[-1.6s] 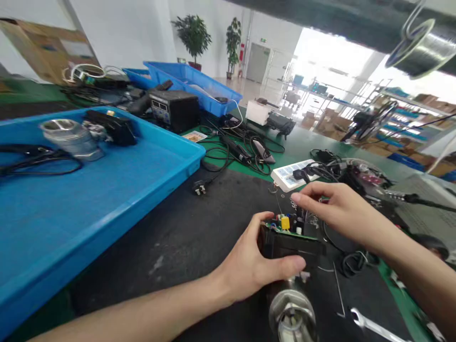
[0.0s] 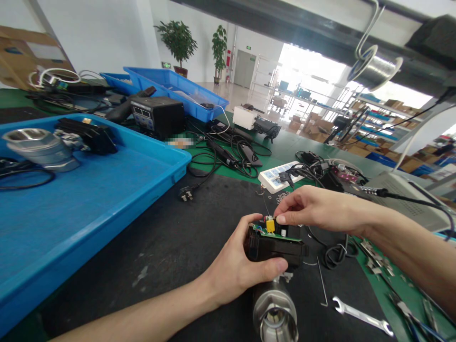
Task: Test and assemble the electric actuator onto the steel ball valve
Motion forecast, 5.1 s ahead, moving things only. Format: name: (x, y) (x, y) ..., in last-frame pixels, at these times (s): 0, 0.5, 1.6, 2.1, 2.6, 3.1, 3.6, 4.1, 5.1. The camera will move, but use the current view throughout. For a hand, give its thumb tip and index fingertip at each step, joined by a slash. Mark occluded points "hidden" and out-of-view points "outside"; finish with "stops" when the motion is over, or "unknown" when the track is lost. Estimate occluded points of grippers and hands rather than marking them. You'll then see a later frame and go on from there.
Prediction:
right hand: (278, 224)/(277, 231) (278, 222)/(274, 228) (282, 177)/(286, 175) (278, 177)/(282, 176) (278, 177)/(283, 176) (276, 180)/(282, 178) (293, 183)/(298, 174) (323, 244)/(323, 240) (325, 246)/(326, 241)

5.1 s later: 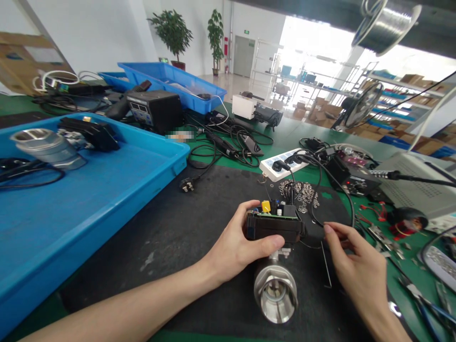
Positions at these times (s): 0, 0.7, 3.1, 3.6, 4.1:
black electric actuator with circuit board on steel ball valve: (274, 241) (308, 276) (317, 237) stops
long thin silver hex key: (326, 266) hidden hidden hidden (360, 259)
left hand: (281, 240)/(263, 205) (312, 337)/(274, 220) (329, 257)/(301, 209) (329, 259)/(302, 210) (331, 260)/(302, 210)
right hand: (326, 230)/(327, 226) (300, 341)/(317, 249) unknown

